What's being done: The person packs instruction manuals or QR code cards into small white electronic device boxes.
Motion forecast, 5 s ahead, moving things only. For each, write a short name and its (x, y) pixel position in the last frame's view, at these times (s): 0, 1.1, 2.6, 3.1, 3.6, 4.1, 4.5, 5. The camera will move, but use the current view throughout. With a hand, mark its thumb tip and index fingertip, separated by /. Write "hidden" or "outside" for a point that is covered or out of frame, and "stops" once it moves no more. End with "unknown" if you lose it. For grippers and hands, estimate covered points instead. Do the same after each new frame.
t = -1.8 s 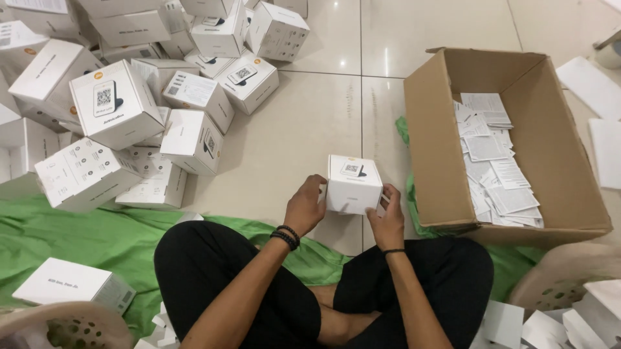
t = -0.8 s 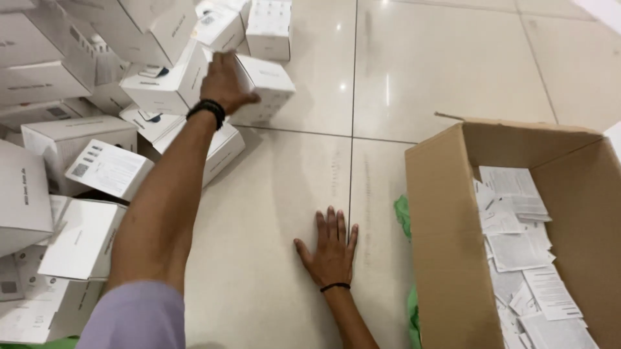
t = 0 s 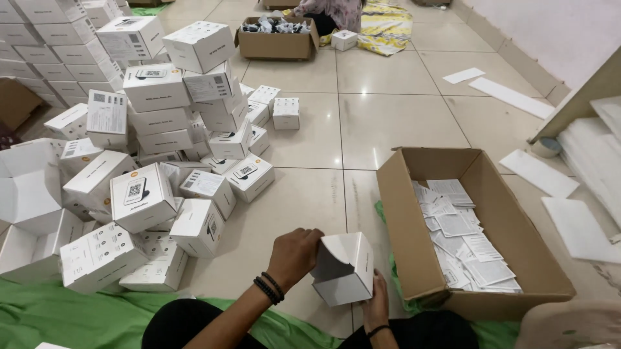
small white device box: (343, 269) (329, 263) stops
bunch of manuals and QR cards: hidden hidden (413, 237) (429, 207) (404, 218) (407, 220) (399, 227) (396, 236)
left hand: (316, 241)/(321, 237) (383, 259)/(385, 238) (406, 232)/(403, 228) (429, 217)/(430, 212) (403, 222)/(399, 214) (407, 224)/(403, 215) (399, 230)/(396, 222) (395, 240)/(394, 233)
right hand: (373, 275)/(369, 270) (459, 215)/(464, 207) (450, 266)/(444, 258) (451, 214)/(452, 208) (454, 234)/(454, 229) (447, 227)/(442, 211) (411, 231)/(417, 218) (442, 244)/(439, 237)

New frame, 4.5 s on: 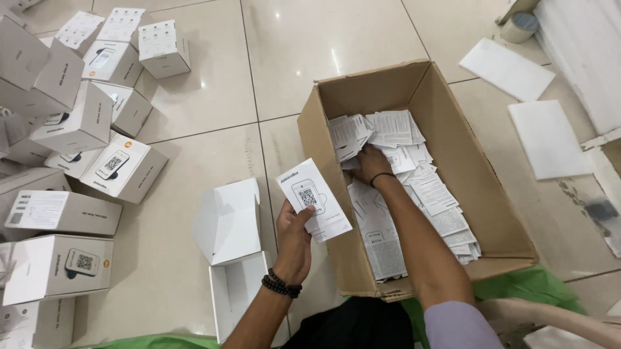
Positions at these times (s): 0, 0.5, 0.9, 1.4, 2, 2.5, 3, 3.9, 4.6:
bunch of manuals and QR cards: (314, 201) (309, 217) (286, 234) (233, 267) (237, 278) (241, 278) outside outside hidden
small folded paper slip: hidden (379, 184) (324, 208) (250, 267) hidden hidden hidden hidden hidden
left hand: (313, 209)/(310, 194) (305, 226)/(307, 213) (284, 245)/(278, 226) (231, 284)/(229, 268) (232, 284)/(233, 270) (217, 287)/(205, 269) outside outside outside/(125, 345)
right hand: (351, 175)/(357, 157) (386, 187)/(381, 178) (334, 206)/(333, 200) (258, 270)/(259, 255) (248, 279)/(254, 259) (254, 262)/(263, 240) outside outside outside/(195, 331)

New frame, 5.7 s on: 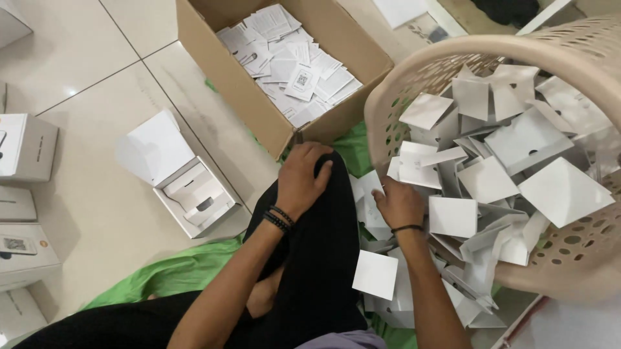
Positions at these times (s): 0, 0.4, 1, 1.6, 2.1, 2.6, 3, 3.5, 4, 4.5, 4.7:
small white device box: (186, 186) (186, 186) (186, 186) (186, 186) (180, 188) (185, 188) (170, 183) (201, 188) (186, 187) outside hidden
small white device box: (24, 147) (24, 147) (24, 147) (24, 147) (24, 147) (24, 147) (24, 147) (24, 147) (24, 147) (24, 147) (7, 136)
white square cardboard insert: (375, 197) (319, 173) (176, 191) (182, 194) (180, 190) (179, 196) (179, 196) hidden hidden hidden hidden
left hand: (328, 167)/(326, 152) (330, 202)/(323, 142) (177, 192)/(149, 180) (200, 202)/(157, 189) (199, 205)/(182, 182) (121, 171)/(130, 168) (82, 185)/(119, 165) (187, 188)/(169, 187) (173, 189)/(159, 189) (104, 166)/(69, 162) (59, 157)/(3, 145)
right hand: (375, 192)/(385, 184) (329, 162)/(340, 149) (216, 180)/(192, 155) (219, 182)/(189, 167) (227, 201)/(213, 167) (185, 144)/(192, 142) (183, 118)/(170, 136) (208, 171)/(211, 157) (212, 237)/(221, 226) (160, 190)/(155, 156) (161, 190)/(156, 158)

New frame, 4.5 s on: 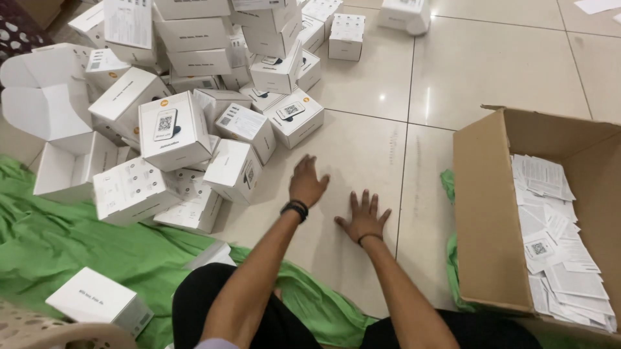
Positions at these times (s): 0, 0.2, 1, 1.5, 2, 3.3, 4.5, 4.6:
small white device box: (295, 117) (297, 112) (352, 240) (352, 224) (362, 231) (370, 218) (379, 226) (379, 226)
left hand: (327, 176)/(311, 156) (304, 145)/(290, 117) (337, 217)/(335, 209) (335, 211)/(318, 191) (348, 219)/(334, 196) (372, 216)/(380, 191) (453, 170)/(458, 166) (448, 174)/(453, 170)
right hand: (337, 221)/(355, 194) (337, 221)/(355, 196) (380, 244)/(380, 237) (375, 243)/(387, 232) (384, 245)/(387, 241) (415, 253)/(418, 243) (506, 174)/(528, 171) (488, 190)/(511, 189)

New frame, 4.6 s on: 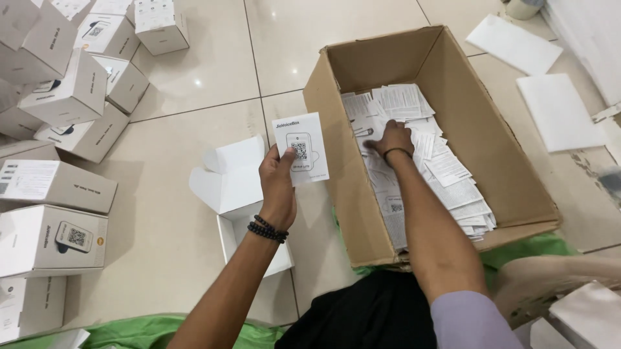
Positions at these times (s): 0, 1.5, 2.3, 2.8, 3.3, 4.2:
bunch of manuals and QR cards: (301, 148) (249, 231) (253, 257) (253, 257) (253, 257) hidden
white slotted cardboard insert: hidden hidden outside outside (197, 243) (248, 254)
left hand: (292, 149)/(299, 142) (237, 226)/(226, 209) outside outside (118, 340)/(129, 298) (403, 331)/(411, 304)
right hand: (369, 138)/(390, 129) (266, 220)/(274, 219) outside outside (200, 248)/(194, 219) (426, 338)/(436, 312)

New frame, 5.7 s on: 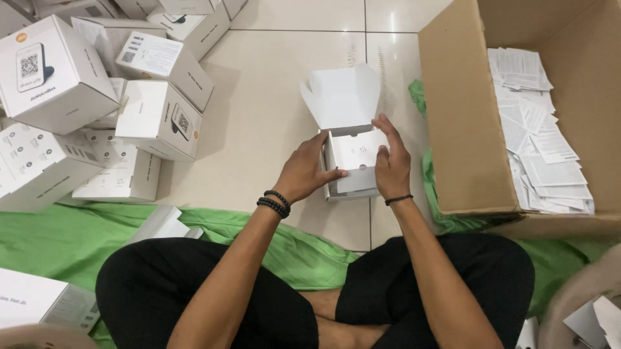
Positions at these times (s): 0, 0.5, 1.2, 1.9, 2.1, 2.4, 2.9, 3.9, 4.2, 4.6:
small white device box: (347, 150) (347, 150) (342, 146) (352, 165) stops
white square cardboard insert: (355, 157) (341, 159) (345, 187) stops
left hand: (347, 174)/(324, 128) (329, 181)/(317, 134) (304, 89)/(316, 99) (314, 130)/(328, 125) (319, 133)/(329, 126) (321, 131)/(331, 121) (320, 128)/(332, 116) (322, 132)/(330, 125) stops
right hand: (385, 152)/(376, 120) (368, 170)/(361, 135) (385, 92)/(378, 88) (404, 133)/(383, 123) (405, 136)/(383, 125) (392, 140)/(383, 123) (389, 134)/(384, 116) (390, 138)/(383, 126) stops

